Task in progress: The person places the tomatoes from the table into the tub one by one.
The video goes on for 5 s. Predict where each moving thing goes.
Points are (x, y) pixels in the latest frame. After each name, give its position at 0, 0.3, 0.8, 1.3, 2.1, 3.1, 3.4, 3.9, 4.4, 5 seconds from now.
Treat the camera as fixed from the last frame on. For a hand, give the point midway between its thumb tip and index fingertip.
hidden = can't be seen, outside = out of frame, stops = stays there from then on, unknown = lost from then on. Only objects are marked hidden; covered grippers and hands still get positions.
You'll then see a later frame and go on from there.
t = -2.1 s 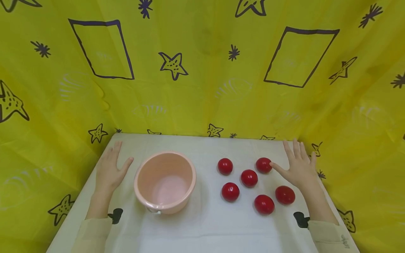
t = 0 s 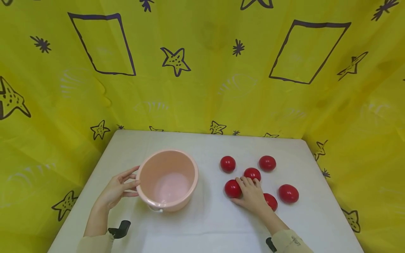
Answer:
red tomato: (233, 188) (231, 184) (209, 160) (176, 164) (157, 178) (161, 182) (165, 181) stops
right hand: (237, 191) (234, 185) (213, 162) (180, 165) (160, 179) (164, 182) (164, 182) (162, 178) (193, 145) (229, 161)

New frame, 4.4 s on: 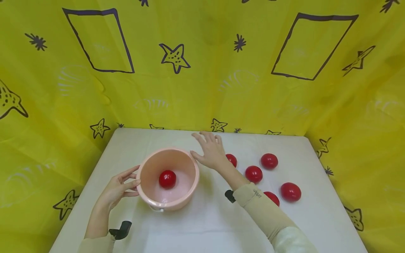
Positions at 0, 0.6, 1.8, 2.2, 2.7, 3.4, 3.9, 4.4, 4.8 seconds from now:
red tomato: (231, 160) (229, 162) (226, 158) (214, 147) (176, 159) (159, 188) (160, 192) (163, 194) (163, 194)
right hand: (194, 144) (231, 160) (230, 160) (218, 149) (180, 160) (163, 188) (164, 191) (166, 194) (165, 179)

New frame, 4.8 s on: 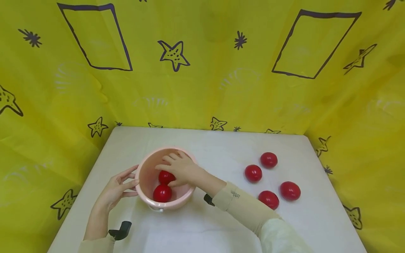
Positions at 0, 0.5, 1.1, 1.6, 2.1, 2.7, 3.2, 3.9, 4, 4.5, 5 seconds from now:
red tomato: (269, 200) (269, 200) (269, 200) (269, 201) (265, 195) (233, 163) (188, 164) (173, 180) (174, 182) (177, 184) (182, 184)
right hand: (165, 178) (218, 161) (268, 194) (272, 204) (269, 196) (238, 165) (193, 166) (176, 183) (177, 184) (181, 183) (181, 184)

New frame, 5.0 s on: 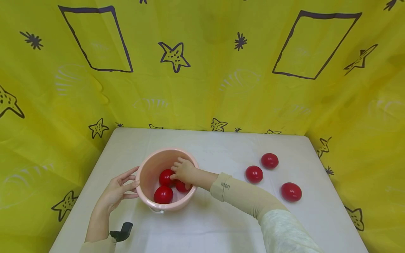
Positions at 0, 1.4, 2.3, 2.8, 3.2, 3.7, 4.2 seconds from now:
red tomato: (291, 192) (291, 192) (291, 192) (278, 172) (242, 158) (198, 159) (167, 174)
right hand: (182, 185) (289, 181) (294, 195) (282, 175) (247, 161) (201, 161) (170, 176)

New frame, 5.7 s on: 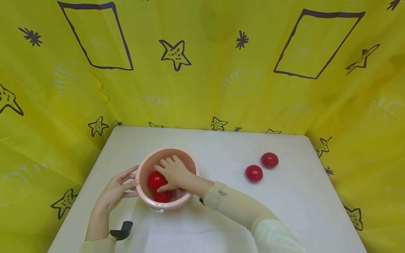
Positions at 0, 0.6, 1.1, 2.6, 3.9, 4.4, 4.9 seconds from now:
red tomato: (254, 173) (254, 173) (254, 173) (232, 153) (171, 170) (174, 170) (177, 169)
right hand: (159, 180) (206, 151) (254, 168) (234, 154) (175, 172) (177, 171) (178, 165)

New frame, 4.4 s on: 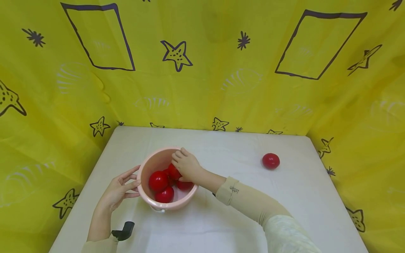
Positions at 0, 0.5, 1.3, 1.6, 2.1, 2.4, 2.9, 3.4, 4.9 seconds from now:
red tomato: (271, 161) (271, 161) (271, 161) (271, 161) (270, 160) (270, 160) (265, 157) (239, 141) (176, 187)
right hand: (179, 172) (179, 165) (258, 147) (271, 155) (274, 162) (275, 162) (269, 159) (242, 143) (177, 189)

